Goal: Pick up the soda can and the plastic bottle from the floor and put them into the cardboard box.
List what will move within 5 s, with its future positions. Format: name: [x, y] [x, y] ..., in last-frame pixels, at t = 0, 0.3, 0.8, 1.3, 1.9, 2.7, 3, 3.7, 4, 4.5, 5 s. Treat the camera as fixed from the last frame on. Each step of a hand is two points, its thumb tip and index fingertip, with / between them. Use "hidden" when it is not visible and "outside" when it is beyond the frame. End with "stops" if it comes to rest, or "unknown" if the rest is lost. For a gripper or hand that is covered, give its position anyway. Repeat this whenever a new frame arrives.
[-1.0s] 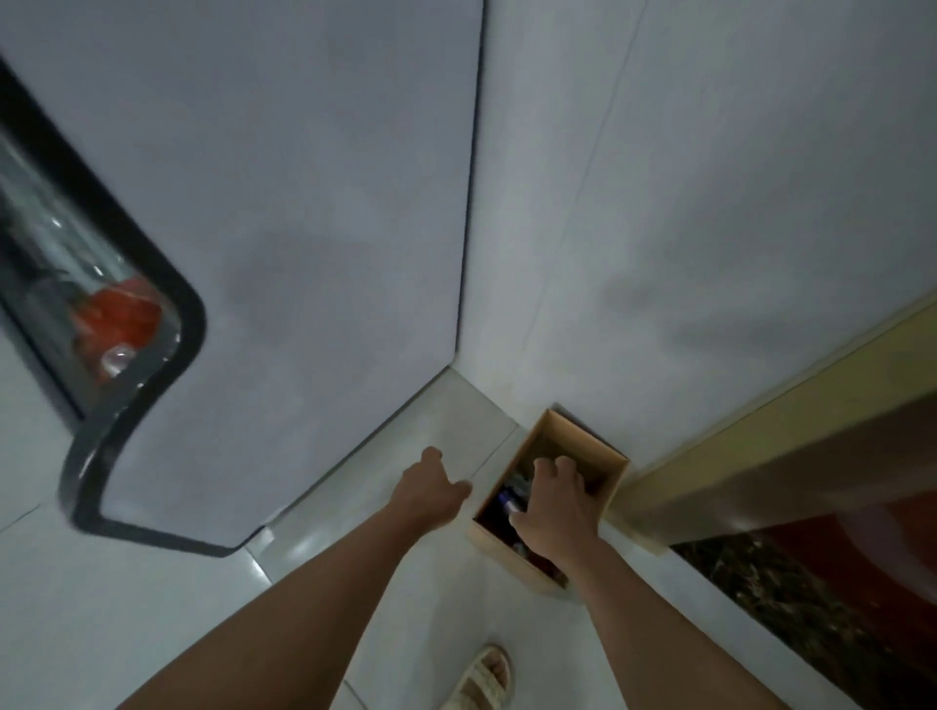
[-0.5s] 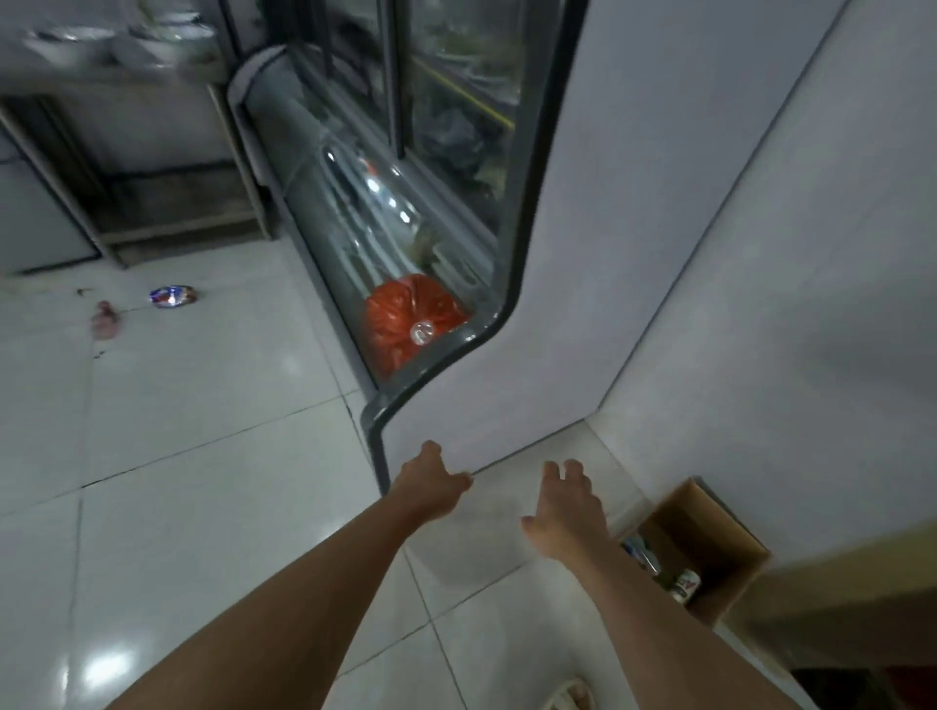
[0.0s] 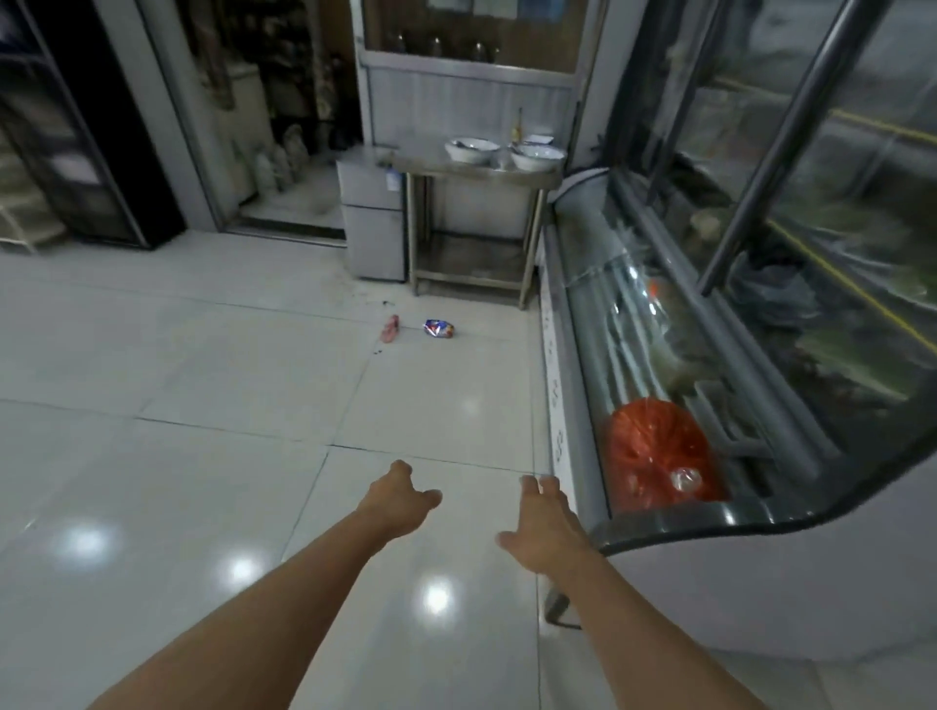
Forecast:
clear plastic bottle with pink label: [389, 329] [389, 329] [389, 329] [389, 329] [389, 329] [389, 329] [389, 329] [389, 329] [391, 328] [392, 339] [393, 297]
crushed blue and silver soda can: [438, 328] [438, 328] [438, 328] [438, 328] [438, 328] [438, 328] [438, 328] [435, 329] [424, 324] [415, 326] [420, 285]
left hand: [438, 487]/[406, 466] [348, 387]/[316, 382] [315, 276]/[295, 276] [348, 214]/[334, 216] [379, 191]/[367, 196] [400, 251]/[392, 254] [406, 288]/[399, 289] [409, 319]/[404, 318] [398, 319]/[391, 316] [397, 333]/[387, 329] [399, 288]/[389, 284]
right hand: [497, 527]/[524, 476] [420, 398]/[440, 364] [369, 292]/[390, 271] [383, 230]/[399, 218] [405, 206]/[417, 197] [424, 261]/[435, 256] [430, 297]/[438, 291] [437, 330]/[441, 325] [425, 324]/[429, 322] [415, 324]/[420, 322] [420, 283]/[425, 283]

